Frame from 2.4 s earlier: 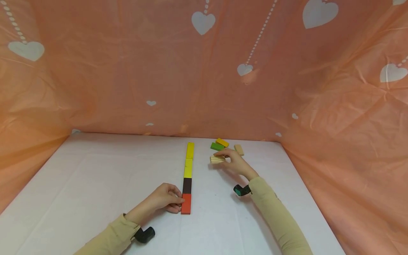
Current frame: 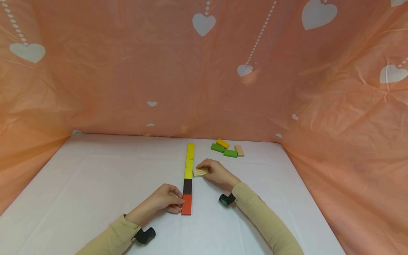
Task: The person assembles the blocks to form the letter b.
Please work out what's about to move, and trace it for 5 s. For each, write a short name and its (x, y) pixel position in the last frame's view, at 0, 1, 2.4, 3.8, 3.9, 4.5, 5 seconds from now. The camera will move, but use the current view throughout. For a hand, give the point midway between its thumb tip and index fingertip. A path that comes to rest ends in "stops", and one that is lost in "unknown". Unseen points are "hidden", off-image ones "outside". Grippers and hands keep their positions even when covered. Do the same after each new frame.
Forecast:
green block: (231, 153) (231, 153) (231, 153) (230, 155) (230, 154) (228, 154) (222, 163)
right hand: (196, 173) (203, 161) (228, 148) (226, 154) (226, 155) (221, 156) (216, 164)

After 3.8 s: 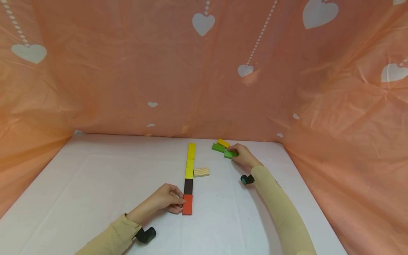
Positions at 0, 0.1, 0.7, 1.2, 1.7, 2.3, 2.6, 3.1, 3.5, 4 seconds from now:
green block: (231, 154) (231, 154) (229, 154) (223, 163) (219, 169) (217, 172) stops
right hand: (227, 154) (227, 154) (222, 155) (217, 164) (215, 170) (212, 172) (212, 172) (212, 172) (212, 172) (217, 163)

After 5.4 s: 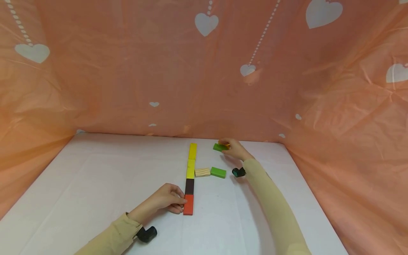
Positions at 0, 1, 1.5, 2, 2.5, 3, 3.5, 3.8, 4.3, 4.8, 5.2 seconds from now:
green block: (220, 147) (219, 151) (220, 152) (226, 156) (234, 175) (235, 182) (231, 185) (230, 186) (229, 186) stops
right hand: (218, 147) (216, 150) (219, 151) (223, 157) (231, 175) (232, 182) (227, 185) stops

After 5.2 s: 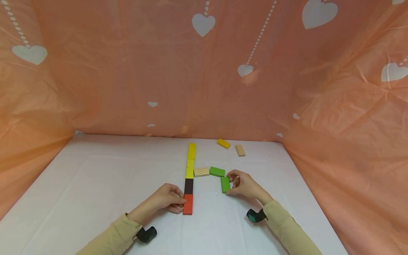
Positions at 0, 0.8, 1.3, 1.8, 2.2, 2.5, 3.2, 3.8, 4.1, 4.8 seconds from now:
right hand: (224, 186) (224, 185) (225, 184) (227, 180) (235, 160) (239, 151) (236, 148) (236, 151) stops

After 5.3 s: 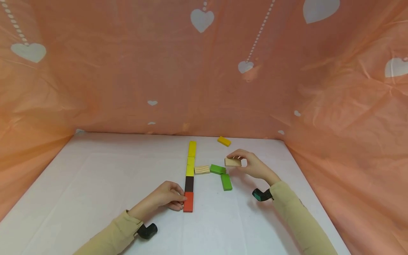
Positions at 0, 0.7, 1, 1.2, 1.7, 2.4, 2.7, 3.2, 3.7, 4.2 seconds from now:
plain wooden block: hidden (213, 188) (207, 196) (205, 200) (203, 203) stops

